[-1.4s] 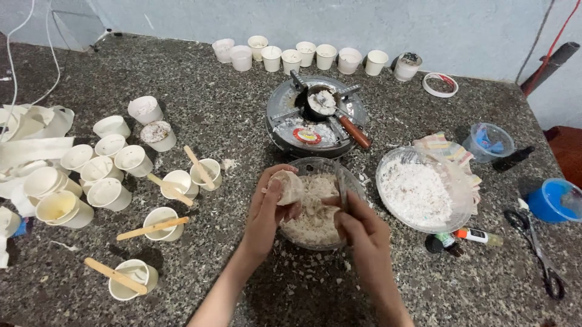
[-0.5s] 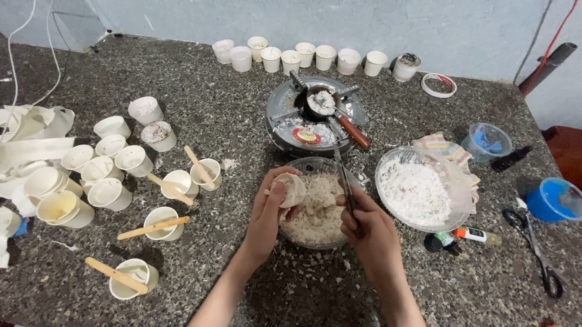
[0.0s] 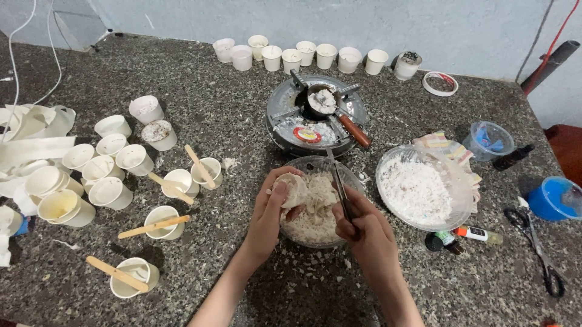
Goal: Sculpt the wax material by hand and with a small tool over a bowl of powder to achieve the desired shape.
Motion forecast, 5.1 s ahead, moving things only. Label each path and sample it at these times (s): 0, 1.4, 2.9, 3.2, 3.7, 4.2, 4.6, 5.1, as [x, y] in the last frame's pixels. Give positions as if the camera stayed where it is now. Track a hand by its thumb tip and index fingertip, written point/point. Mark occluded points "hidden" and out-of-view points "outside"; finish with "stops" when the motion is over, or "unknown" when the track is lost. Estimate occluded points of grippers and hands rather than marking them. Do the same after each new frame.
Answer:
off-white wax lump: [292, 191] [293, 193] [303, 206] [303, 205] [293, 191] [302, 198] stops
slim metal craft knife: [341, 189] [353, 187] [320, 211] [321, 209] [311, 213] [339, 199] [315, 214] [329, 205]
left hand: [282, 182]/[301, 174] [285, 183]/[304, 180] [293, 191]/[313, 194] [296, 191]/[314, 195] [281, 178]/[300, 179] [293, 184]/[314, 191] [292, 183]/[310, 187] [291, 181]/[315, 190]
right hand: [355, 221]/[337, 185] [349, 207]/[345, 214] [323, 224]/[322, 215] [326, 222]/[324, 210] [318, 222]/[315, 213] [340, 209]/[342, 199] [319, 222]/[316, 214] [331, 216]/[332, 209]

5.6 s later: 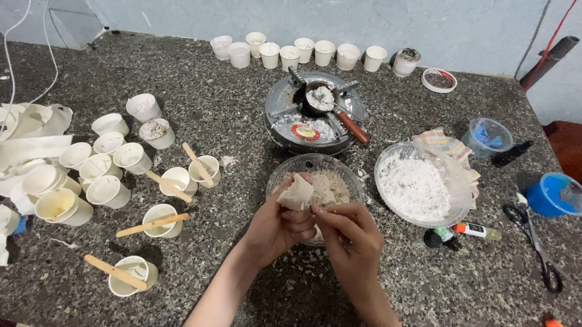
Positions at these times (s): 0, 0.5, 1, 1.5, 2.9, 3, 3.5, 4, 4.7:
off-white wax lump: [297, 193] [297, 194] [298, 197] [298, 193] [282, 169] stops
slim metal craft knife: [315, 209] [316, 206] [322, 203] [313, 206] [299, 171] [304, 171] [294, 183] stops
left hand: [291, 179]/[306, 193] [291, 179]/[306, 191] [291, 179]/[311, 193] [289, 177]/[307, 188] [276, 155]/[296, 162] [276, 159]/[296, 164] [277, 158]/[292, 166] stops
right hand: [320, 218]/[315, 211] [320, 214]/[317, 207] [324, 214]/[323, 203] [317, 217]/[315, 208] [304, 174]/[300, 169] [310, 177]/[305, 170] [298, 195]/[296, 184] [299, 195]/[296, 187] [300, 192]/[298, 180]

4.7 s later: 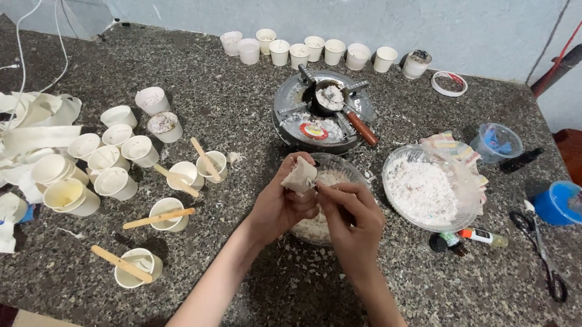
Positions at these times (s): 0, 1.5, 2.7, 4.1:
slim metal craft knife: [316, 185] [313, 187] [318, 184] [328, 181]
right hand: [320, 196]/[319, 184] [317, 198]/[314, 186] [319, 195]/[320, 183] [334, 187]/[329, 179]

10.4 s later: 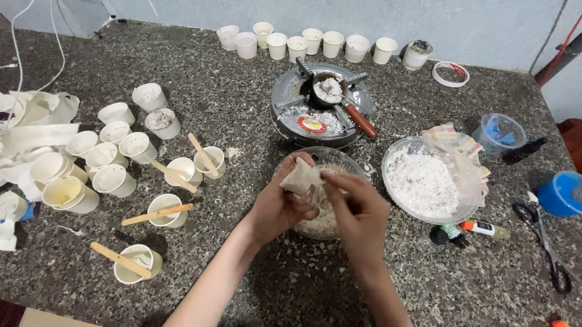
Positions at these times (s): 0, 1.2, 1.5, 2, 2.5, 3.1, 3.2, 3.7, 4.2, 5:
off-white wax lump: [301, 177] [299, 166] [298, 162] [304, 169] stops
left hand: [292, 159]/[312, 169] [294, 167]/[298, 160] [285, 158]/[306, 156] [286, 160]/[304, 185] [288, 162]/[304, 184] [285, 161]/[305, 185] [282, 161]/[300, 188] [286, 161]/[309, 180] stops
right hand: [325, 187]/[321, 178] [350, 176]/[340, 173] [332, 185]/[326, 176] [322, 193]/[319, 179] [324, 188]/[321, 176] [321, 194]/[318, 181] [320, 193]/[317, 180] [321, 191]/[319, 180] stops

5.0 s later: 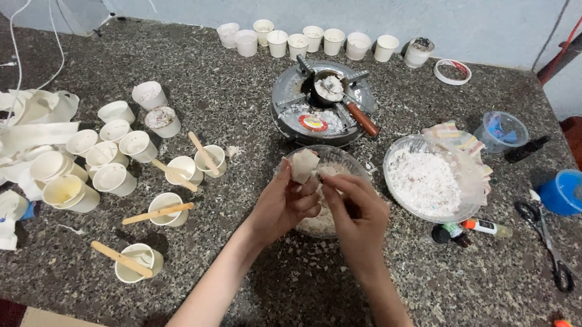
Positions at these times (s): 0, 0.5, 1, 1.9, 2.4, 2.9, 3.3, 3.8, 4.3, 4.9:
slim metal craft knife: [321, 178] [315, 180] [320, 178] [336, 168] [315, 182] [326, 173] [317, 178] [328, 173] [332, 168] [329, 172]
left hand: [285, 158]/[307, 177] [284, 160]/[296, 186] [285, 161]/[304, 182] [288, 165]/[315, 174] [283, 160]/[305, 177] [291, 163]/[311, 181] [285, 160]/[317, 152] [288, 161]/[318, 151] [291, 165]/[321, 155] [290, 162]/[319, 162]
right hand: [325, 188]/[323, 179] [321, 191]/[318, 179] [323, 189]/[320, 177] [341, 178]/[337, 168] [319, 191]/[316, 179] [329, 184]/[327, 173] [323, 182]/[319, 176] [332, 181]/[329, 174] [335, 177]/[332, 169] [333, 181]/[331, 172]

